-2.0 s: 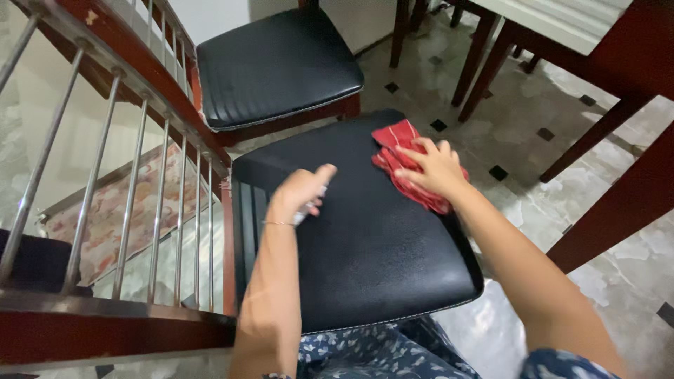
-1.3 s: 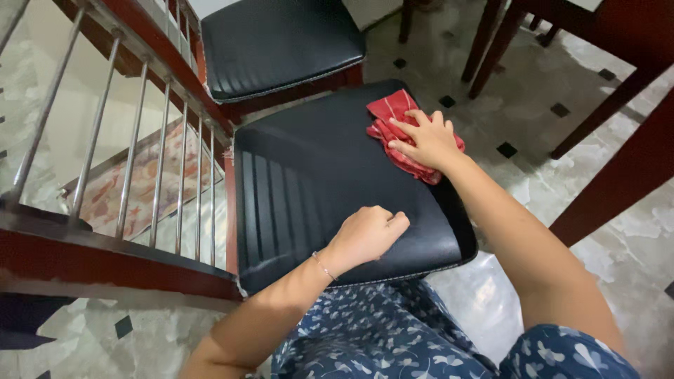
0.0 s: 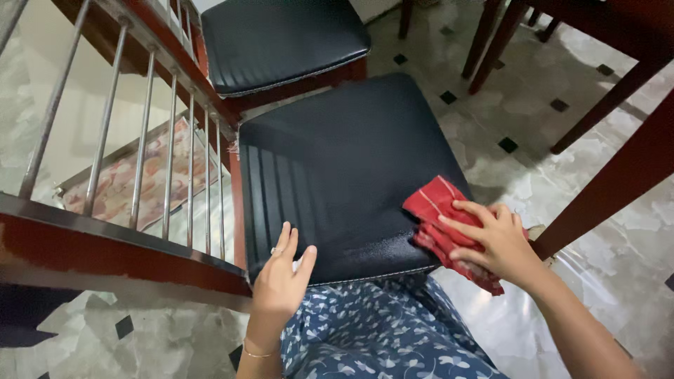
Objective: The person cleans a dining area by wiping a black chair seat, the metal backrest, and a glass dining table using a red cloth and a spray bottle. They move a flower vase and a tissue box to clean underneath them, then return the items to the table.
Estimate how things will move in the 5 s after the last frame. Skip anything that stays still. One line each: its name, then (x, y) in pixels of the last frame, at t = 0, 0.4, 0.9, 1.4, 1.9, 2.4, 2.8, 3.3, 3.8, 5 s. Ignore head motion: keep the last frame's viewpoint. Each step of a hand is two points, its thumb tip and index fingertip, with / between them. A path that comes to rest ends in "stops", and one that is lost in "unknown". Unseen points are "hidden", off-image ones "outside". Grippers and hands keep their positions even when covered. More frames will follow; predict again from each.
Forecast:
red checked cloth: (455, 232) (381, 196) (338, 236) (342, 140) (323, 131) (324, 158) (319, 192) (307, 132) (350, 156) (360, 243)
small clear spray bottle: hidden (304, 272) (302, 277) (299, 282) (297, 287) (306, 282) (308, 285) (311, 288) hidden (301, 287)
left hand: (311, 248)/(291, 231) (318, 257)/(297, 235) (310, 253)/(275, 232) (308, 262)/(285, 248) (305, 265)/(282, 246) (314, 262)/(294, 237) (313, 264)/(294, 242) (311, 259)/(286, 239) (306, 271)/(274, 249) (312, 272)/(280, 248)
right hand: (449, 255)/(440, 219) (367, 212)/(353, 189) (329, 255)/(313, 228) (328, 158)/(324, 139) (299, 136)/(295, 119) (314, 168)/(310, 157) (308, 207)/(297, 194) (284, 147)/(275, 124) (337, 175)/(322, 155) (365, 274)/(335, 250)

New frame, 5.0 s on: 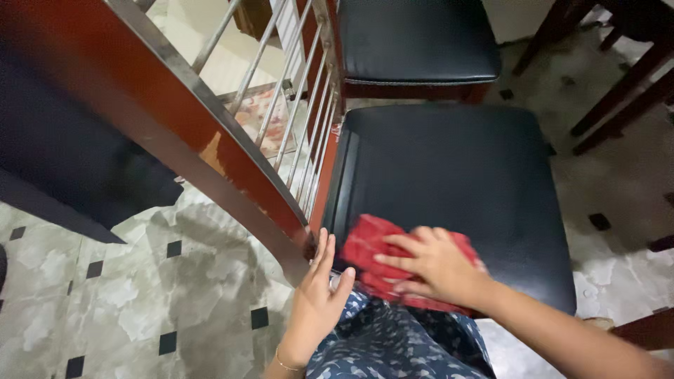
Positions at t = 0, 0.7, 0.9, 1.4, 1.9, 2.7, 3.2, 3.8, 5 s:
red checked cloth: (405, 263) (403, 274) (498, 291) (447, 302) (436, 312) (531, 305) (335, 275) (232, 131) (152, 238)
small clear spray bottle: (335, 280) (349, 284) (348, 275) (338, 263) (323, 264) (232, 251) (279, 263) (265, 247) (289, 315)
left hand: (351, 271)/(329, 235) (370, 279)/(348, 239) (374, 277)/(343, 227) (364, 265)/(332, 219) (344, 269)/(346, 249) (256, 240)/(252, 214) (286, 218)/(292, 217) (231, 200)/(288, 205) (292, 276)/(303, 293)
right hand: (398, 295)/(378, 259) (377, 298)/(378, 259) (476, 316)/(500, 285) (462, 300)/(480, 291) (453, 298)/(456, 296) (503, 321)/(524, 309) (323, 300)/(315, 275) (253, 172)/(214, 143) (137, 250)/(129, 194)

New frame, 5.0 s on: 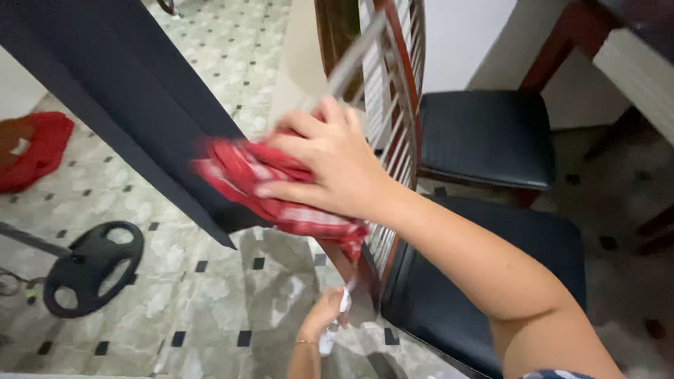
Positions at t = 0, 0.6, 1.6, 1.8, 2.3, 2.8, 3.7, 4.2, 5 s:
red checked cloth: (284, 189) (360, 232) (416, 216) (424, 221) (453, 235) (450, 270) (414, 320) (433, 278) outside
small clear spray bottle: (334, 322) (338, 289) (360, 248) (367, 245) (386, 249) (396, 204) (406, 195) (398, 233) (399, 257)
wooden chair with black seat and metal bars: (453, 135) (453, 135) (453, 135) (453, 135) (453, 135) (453, 135) (453, 135) (468, 292) (500, 313)
left hand: (341, 283)/(348, 303) (326, 248)/(338, 238) (380, 251)/(365, 212) (386, 254)/(383, 213) (394, 260)/(411, 239) (412, 210)/(424, 198) (422, 195)/(421, 176) (424, 228)/(431, 231) (440, 260)/(437, 276)
right hand: (275, 196)/(275, 155) (352, 234)/(354, 221) (426, 188)/(429, 184) (433, 196)/(435, 197) (459, 212)/(446, 217) (460, 251)/(452, 254) (430, 290)/(429, 290) (434, 258)/(437, 253) outside

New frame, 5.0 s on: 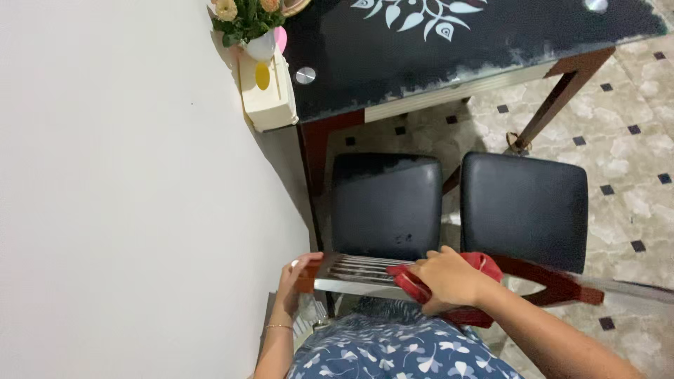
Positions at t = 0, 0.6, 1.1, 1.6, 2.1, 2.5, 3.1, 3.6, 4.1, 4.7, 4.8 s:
red checked cloth: (448, 286) (460, 276) (450, 234) (474, 158) (471, 168) (361, 239) (356, 223) (431, 173) (513, 191) (499, 176) (443, 184)
small clear spray bottle: (302, 298) (308, 285) (297, 258) (283, 239) (300, 245) (315, 249) (332, 246) (358, 231) (378, 211) (366, 224) (357, 228)
wooden chair with black seat and metal bars: (384, 237) (383, 226) (372, 211) (391, 299) stops
left hand: (305, 256)/(320, 258) (323, 249)/(332, 253) (309, 220)/(320, 224) (307, 211)/(307, 219) (312, 201)/(319, 213) (319, 209)/(326, 224) (336, 214)/(341, 222) (355, 201)/(365, 213) (398, 167)/(394, 194) (382, 177)/(382, 201) (369, 181)/(372, 204)
right hand: (432, 314)/(420, 281) (439, 291)/(439, 273) (427, 251)/(423, 234) (455, 147)/(476, 136) (456, 168)/(460, 161) (361, 249)/(346, 233) (350, 245)/(343, 222) (414, 176)/(418, 164) (495, 187)/(502, 166) (482, 158)/(503, 149) (421, 192)/(426, 178)

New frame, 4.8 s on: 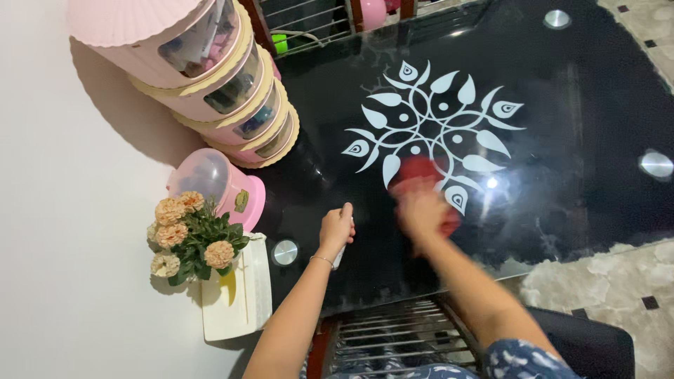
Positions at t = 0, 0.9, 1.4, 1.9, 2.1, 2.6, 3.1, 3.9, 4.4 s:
red checked cloth: (423, 200) (315, 277) (372, 213) (476, 230) (479, 292) (414, 255) (402, 233) outside outside
small clear spray bottle: (339, 251) (278, 287) (307, 270) (340, 249) (343, 253) (316, 276) (310, 252) (332, 223) (427, 275)
wooden chair with black seat and metal bars: (390, 337) (390, 337) (390, 337) (390, 337) (390, 337) (355, 265) (328, 247) (238, 194) (238, 194)
left hand: (349, 202)/(353, 225) (286, 240)/(289, 244) (318, 239)/(311, 244) (362, 251)/(351, 251) (366, 269)/(356, 253) (363, 286)/(346, 269) (351, 251)/(335, 244) (374, 222)/(346, 186) (461, 297)/(455, 267)
right hand: (402, 209)/(407, 195) (304, 295)/(288, 278) (363, 237)/(365, 225) (478, 207)/(486, 183) (474, 281)/(464, 265) (425, 248)/(411, 238) (398, 244)/(398, 211) outside outside

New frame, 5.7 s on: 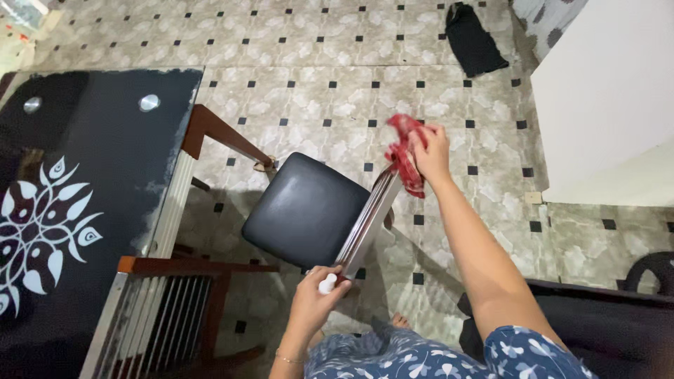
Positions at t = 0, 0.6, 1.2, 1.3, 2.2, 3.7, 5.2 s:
red checked cloth: (409, 153) (394, 174) (355, 184) (328, 176) (307, 206) (258, 226) (224, 262)
small clear spray bottle: (324, 287) (303, 309) (274, 308) (243, 314) (158, 276) (157, 258) (164, 252)
wooden chair with black seat and metal bars: (337, 221) (325, 229) (302, 246) (291, 248) (252, 257) (250, 264) (241, 274)
left hand: (348, 282)/(340, 267) (342, 291)/(326, 276) (297, 283)/(295, 278) (272, 283)/(262, 284) (165, 244)/(141, 231) (174, 226)/(139, 200) (176, 243)/(146, 213)
right hand: (411, 137)/(416, 128) (406, 173)/(399, 161) (358, 165)/(356, 172) (330, 177)/(329, 161) (298, 199)/(304, 181) (270, 241)/(257, 225) (227, 277)/(204, 281)

